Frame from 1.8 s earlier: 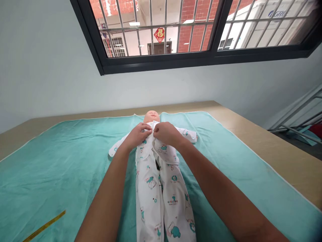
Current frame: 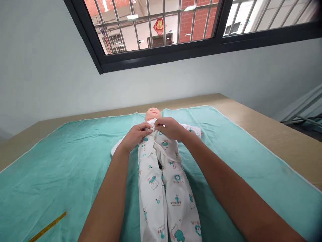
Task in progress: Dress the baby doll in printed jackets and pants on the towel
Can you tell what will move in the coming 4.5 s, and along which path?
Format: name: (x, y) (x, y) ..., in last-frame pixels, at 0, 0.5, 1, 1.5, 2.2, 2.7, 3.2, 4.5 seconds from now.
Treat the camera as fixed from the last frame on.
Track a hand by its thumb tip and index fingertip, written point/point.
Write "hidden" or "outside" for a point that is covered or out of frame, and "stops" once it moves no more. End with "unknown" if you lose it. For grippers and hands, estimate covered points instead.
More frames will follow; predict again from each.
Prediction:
white printed baby jacket: (158, 141) (157, 139) (159, 133) (158, 133) (156, 133) (157, 132) (158, 131) (162, 130)
left hand: (153, 130)/(152, 133) (147, 127)/(146, 129) (153, 143)/(152, 141) (155, 140)/(153, 140) (152, 143)/(152, 142) (154, 144)/(154, 144) (154, 143)/(155, 144) (133, 130)/(134, 132)
right hand: (157, 128)/(159, 131) (163, 128)/(165, 129) (162, 144)/(160, 147) (164, 138)/(167, 138) (158, 144)/(157, 143) (159, 141)/(156, 143) (159, 140)/(157, 142) (177, 131)/(173, 124)

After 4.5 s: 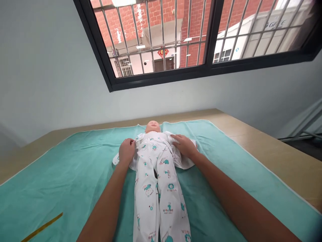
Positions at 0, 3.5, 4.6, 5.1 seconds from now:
white printed baby jacket: (159, 141) (133, 161) (178, 151) (176, 151)
left hand: (134, 141)/(135, 143) (115, 144)/(119, 144) (171, 144)/(169, 135) (168, 144)/(167, 139)
right hand: (174, 142)/(170, 136) (124, 151)/(124, 145) (184, 139)/(184, 140) (180, 138)/(183, 139)

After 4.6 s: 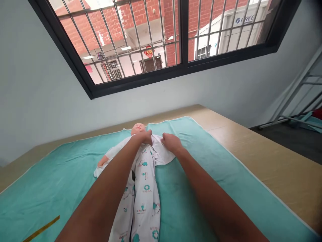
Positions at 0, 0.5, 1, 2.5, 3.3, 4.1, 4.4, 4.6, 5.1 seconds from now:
baby doll with white cloth body: (138, 151) (133, 154) (126, 156) (118, 158) (123, 157) (128, 153) stops
white printed baby jacket: (160, 151) (157, 151) (155, 152) (153, 151) (153, 153) (157, 152) stops
white printed baby pants: (141, 195) (141, 195) (141, 195) (141, 195) (141, 195) (132, 194) (132, 195) (131, 197) (132, 203)
left hand: (151, 145)/(151, 136) (149, 145)/(149, 141) (148, 145)/(145, 142) (142, 139)/(135, 138) (128, 152)/(129, 148) (120, 157)/(116, 149) (122, 158)/(117, 150) (121, 159)/(118, 157) (122, 177)/(117, 166)
right hand: (164, 139)/(165, 140) (160, 138)/(163, 138) (165, 139)/(163, 138) (182, 132)/(183, 136) (172, 135)/(168, 133) (138, 147)/(141, 142) (136, 151)/(141, 149) (136, 152)/(142, 153) (137, 176)/(145, 166)

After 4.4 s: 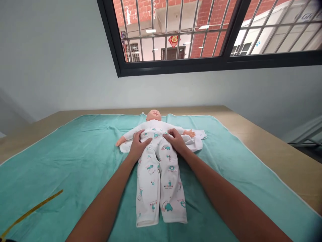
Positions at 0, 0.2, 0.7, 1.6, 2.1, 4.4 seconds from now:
white printed baby pants: (159, 173) (159, 175) (158, 180) (159, 189) (158, 189) (156, 197)
left hand: (150, 138)/(144, 131) (150, 140)/(145, 137) (149, 156)/(144, 145) (151, 201)/(146, 161) (151, 222)/(150, 173) unknown
right hand: (164, 135)/(168, 135) (165, 137)/(170, 139) (163, 158)/(172, 151) (169, 191)/(168, 165) (168, 221)/(169, 166) unknown

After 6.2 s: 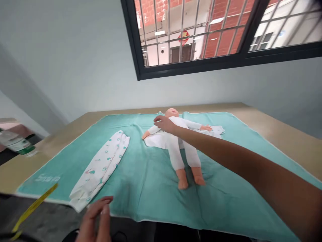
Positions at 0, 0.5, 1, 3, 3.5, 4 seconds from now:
baby doll with white cloth body: (178, 134) (178, 134) (177, 132) (158, 139) (168, 138) (177, 139)
right hand: (154, 124)/(155, 122) (237, 140)/(235, 140) (199, 123)/(197, 124) unknown

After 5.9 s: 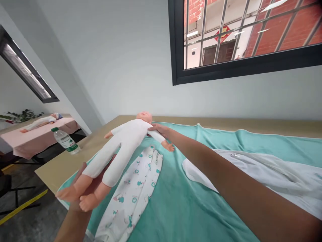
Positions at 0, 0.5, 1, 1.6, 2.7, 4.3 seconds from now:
baby doll with white cloth body: (127, 138) (132, 144) (132, 146) stops
white printed baby jacket: (262, 175) (262, 175) (234, 172) (234, 171) (236, 177) (102, 178)
right hand: (148, 129)/(146, 127) (149, 137)/(148, 133) outside outside outside (276, 199)/(267, 193)

